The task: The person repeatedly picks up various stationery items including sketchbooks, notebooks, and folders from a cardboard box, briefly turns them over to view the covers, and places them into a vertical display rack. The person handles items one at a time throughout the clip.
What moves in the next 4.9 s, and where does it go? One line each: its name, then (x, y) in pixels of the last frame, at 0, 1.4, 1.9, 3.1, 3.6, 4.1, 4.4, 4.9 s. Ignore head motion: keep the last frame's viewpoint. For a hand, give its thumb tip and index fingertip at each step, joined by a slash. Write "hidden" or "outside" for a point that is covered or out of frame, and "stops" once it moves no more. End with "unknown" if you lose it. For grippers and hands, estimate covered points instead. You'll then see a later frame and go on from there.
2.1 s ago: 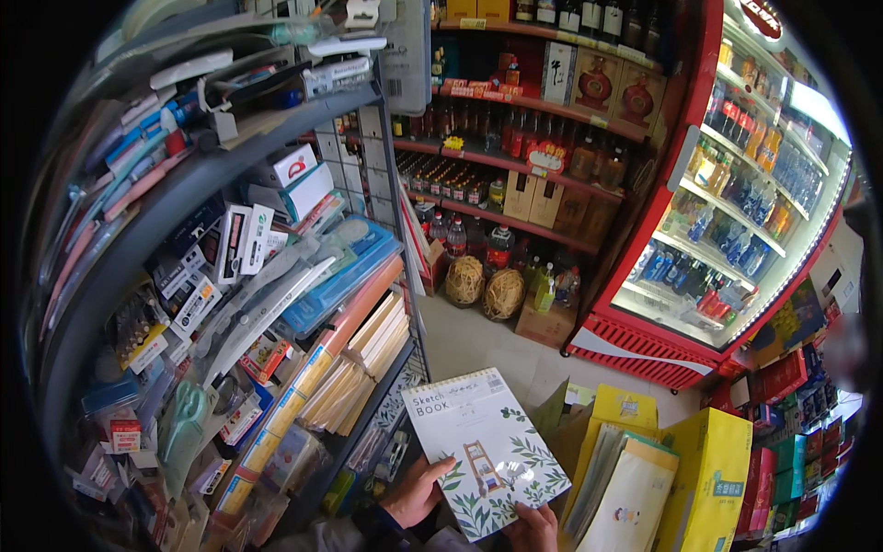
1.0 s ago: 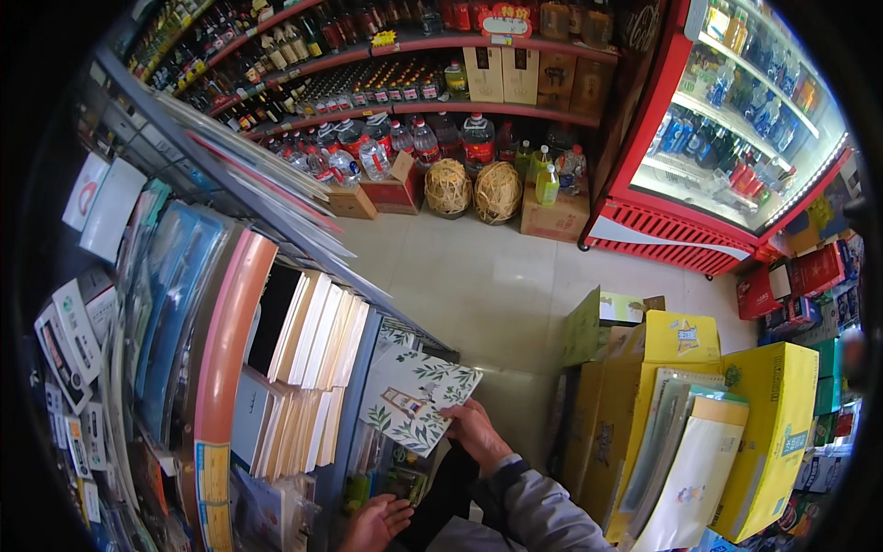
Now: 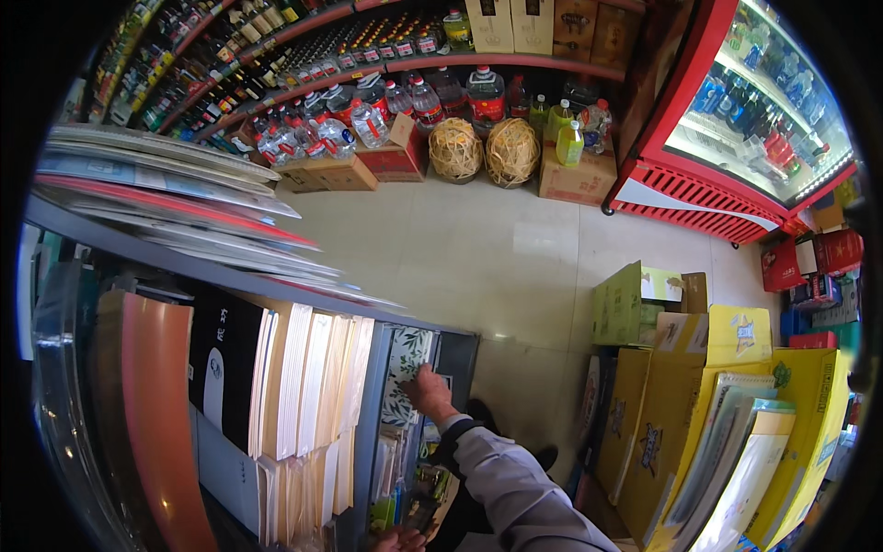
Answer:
white leaf-patterned sketchbook: (404, 375) (413, 420) stops
stack of cream notebooks with yellow spines: (745, 483) (745, 483) (745, 483) (691, 522) (726, 521) outside stops
left hand: (390, 534)/(405, 531) (488, 509)/(506, 499) (661, 525)/(661, 514) (637, 535)/(639, 520) (704, 511)/(716, 482) (738, 529)/(752, 519) (733, 532)/(748, 518) (719, 536)/(721, 504)
right hand: (400, 384)/(422, 377) (518, 489)/(521, 480) (722, 521)/(740, 512) (697, 537)/(686, 527) outside/(719, 525) (736, 544)/(750, 528) outside/(755, 533) outside/(750, 535)

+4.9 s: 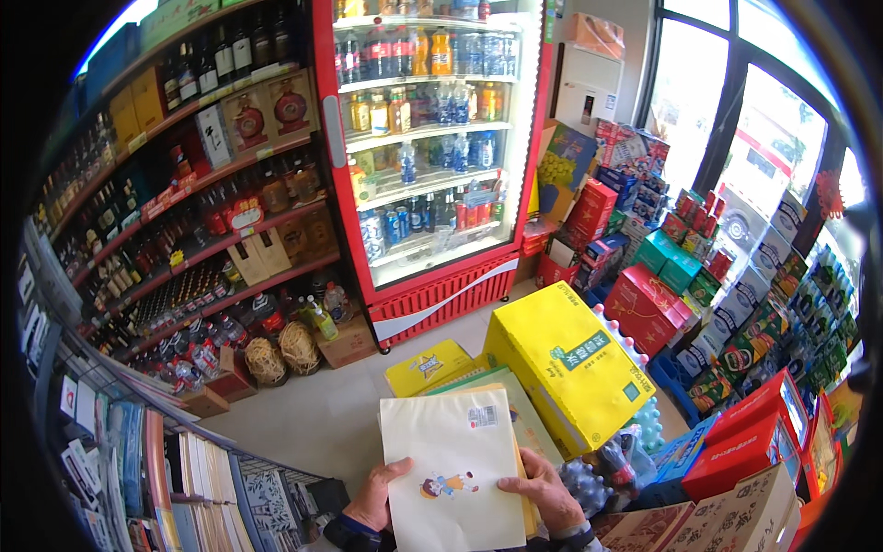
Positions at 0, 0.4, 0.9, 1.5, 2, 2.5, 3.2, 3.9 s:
stack of cream notebooks with yellow spines: (453, 471) (412, 483) (391, 490) (396, 493) (401, 484) (373, 463) (354, 464) (340, 454)
left hand: (411, 463)/(423, 452) (373, 484)/(384, 467) (352, 493)/(361, 471) (356, 496)/(369, 473) (362, 489)/(374, 469) (328, 474)/(340, 455) (303, 463)/(318, 449) (289, 466)/(306, 447)
right hand: (501, 482)/(498, 455) (468, 489)/(467, 465) (439, 446)/(446, 410) (438, 429)/(437, 400) (444, 425)/(441, 404) (440, 469)/(430, 440) (440, 488)/(431, 479) (407, 486)/(401, 471)

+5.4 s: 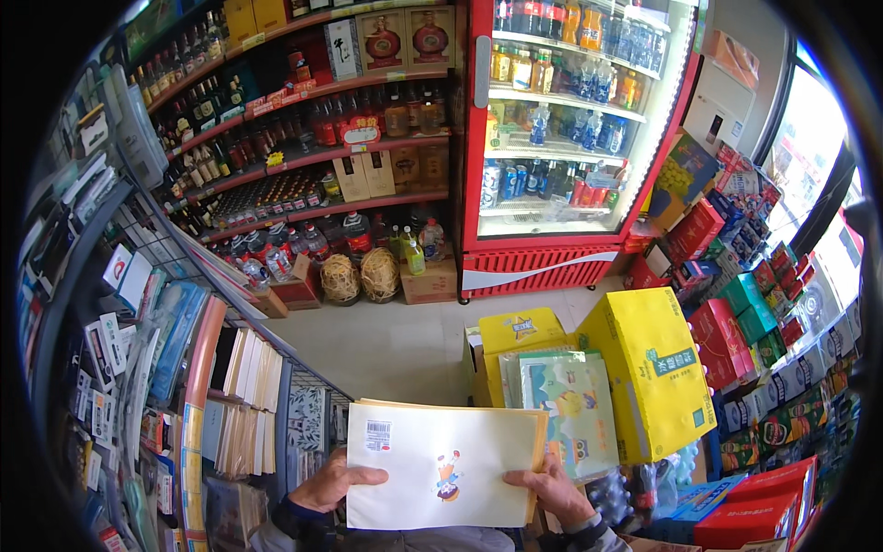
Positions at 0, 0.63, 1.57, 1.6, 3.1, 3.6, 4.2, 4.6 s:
stack of cream notebooks with yellow spines: (443, 466) (427, 477) (340, 417) (338, 415) (312, 409) (306, 414) stops
left hand: (382, 476)/(391, 448) (374, 481)/(386, 456) (311, 504)/(327, 504) (309, 506)/(325, 506) (301, 538)/(316, 535) (307, 533)/(321, 529) (362, 463)/(379, 461) (500, 468)/(505, 464)
right hand: (509, 477)/(502, 459) (509, 488)/(500, 467) (390, 439)/(387, 428) (386, 438)/(382, 426) (310, 424)/(324, 427) (319, 432)/(334, 429) (443, 435)/(445, 428) (598, 449)/(614, 437)

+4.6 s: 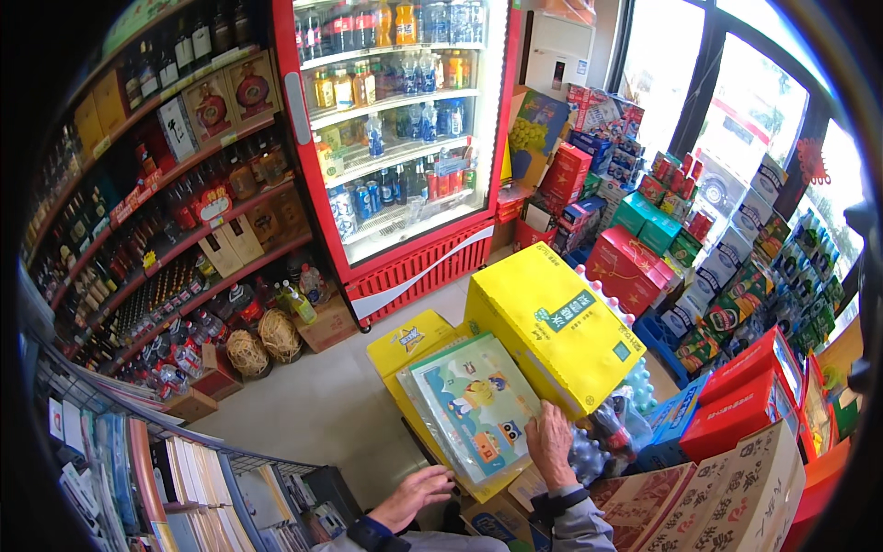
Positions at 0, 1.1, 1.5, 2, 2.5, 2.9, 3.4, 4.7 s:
blue cartoon drawing book: (479, 407) (459, 440) (444, 458) (478, 408) (474, 412) (471, 415) (472, 413) (469, 436)
plastic-wrapped pack of green drawing books: (421, 386) (421, 386) (421, 386) (421, 386) (421, 386) (421, 386) (470, 401) (474, 425)
left hand: (440, 479)/(447, 471) (428, 474)/(437, 468) (411, 461)/(421, 449) (446, 446)/(445, 439) (448, 446)/(439, 437) (447, 451)/(439, 444) (442, 446)/(436, 438) (433, 451)/(443, 445)
right hand: (531, 422)/(542, 404) (516, 464)/(514, 450) (508, 471)/(505, 453) (533, 432)/(541, 416) (523, 437)/(534, 420) (520, 445)/(528, 426) (525, 429)/(530, 414) (517, 452)/(511, 448)

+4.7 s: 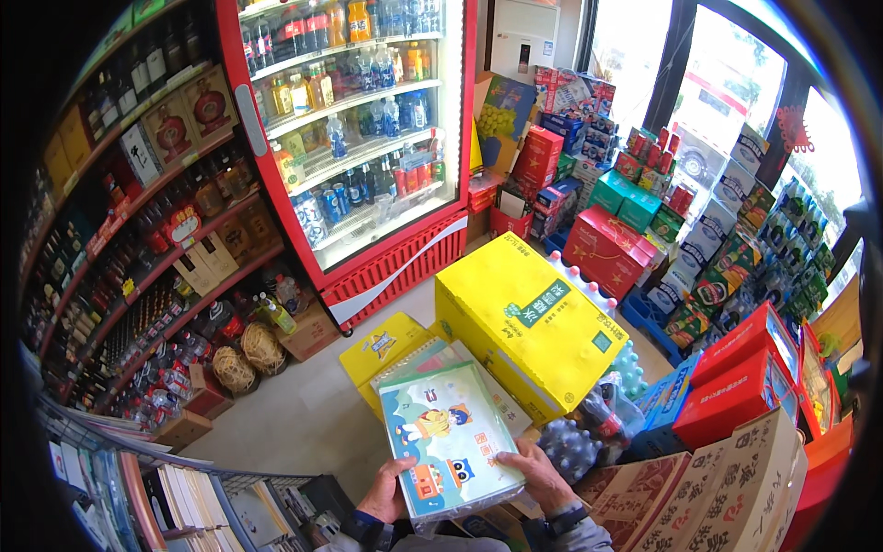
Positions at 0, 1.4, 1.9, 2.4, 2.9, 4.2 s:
blue cartoon drawing book: (448, 442) (324, 458) (315, 482) (302, 506) (281, 509) (262, 512)
plastic-wrapped pack of green drawing books: (451, 431) (311, 463) (292, 488) (288, 502) (275, 506) (268, 511)
left hand: (412, 460)/(424, 452) (296, 487)/(306, 462) (315, 505)/(324, 486) (295, 536)/(301, 522) (278, 546)/(281, 536) outside
right hand: (499, 455)/(495, 449) (382, 489)/(374, 470) (383, 493)/(379, 479) (349, 506)/(348, 497) (312, 506)/(310, 504) (269, 522)/(267, 523)

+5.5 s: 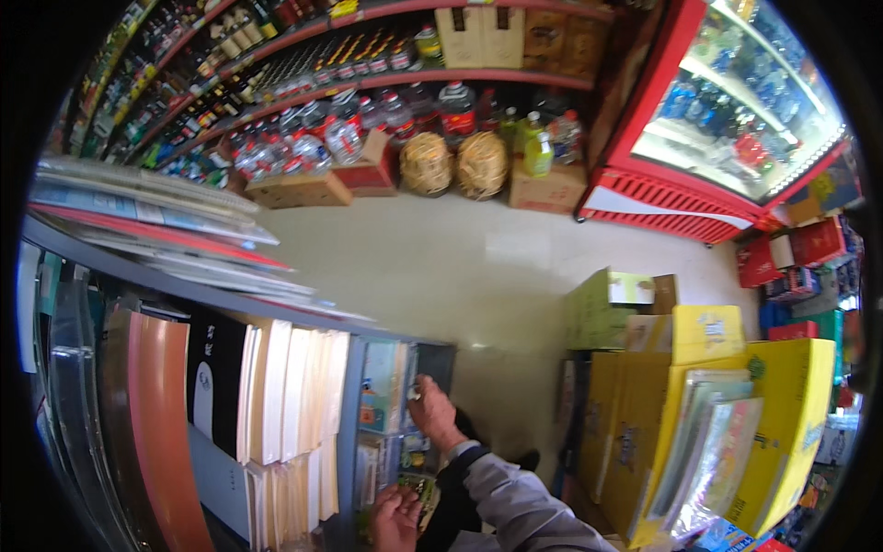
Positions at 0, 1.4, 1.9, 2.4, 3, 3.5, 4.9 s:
plastic-wrapped green and pink cartoon books: (720, 466) (720, 466) (706, 481) (705, 483) (706, 494) (706, 491) (702, 510)
left hand: (397, 498)/(396, 488) (639, 500)/(638, 489) (644, 500)/(647, 492) (633, 498)/(633, 492) (641, 490)/(643, 478) (653, 489)/(653, 485) (661, 499)/(655, 494)
right hand: (409, 402)/(416, 381) (691, 498)/(704, 489) (682, 513)/(681, 507) (694, 517)/(685, 505) (687, 533)/(687, 513) (696, 523)/(694, 499) (705, 517)/(689, 504)

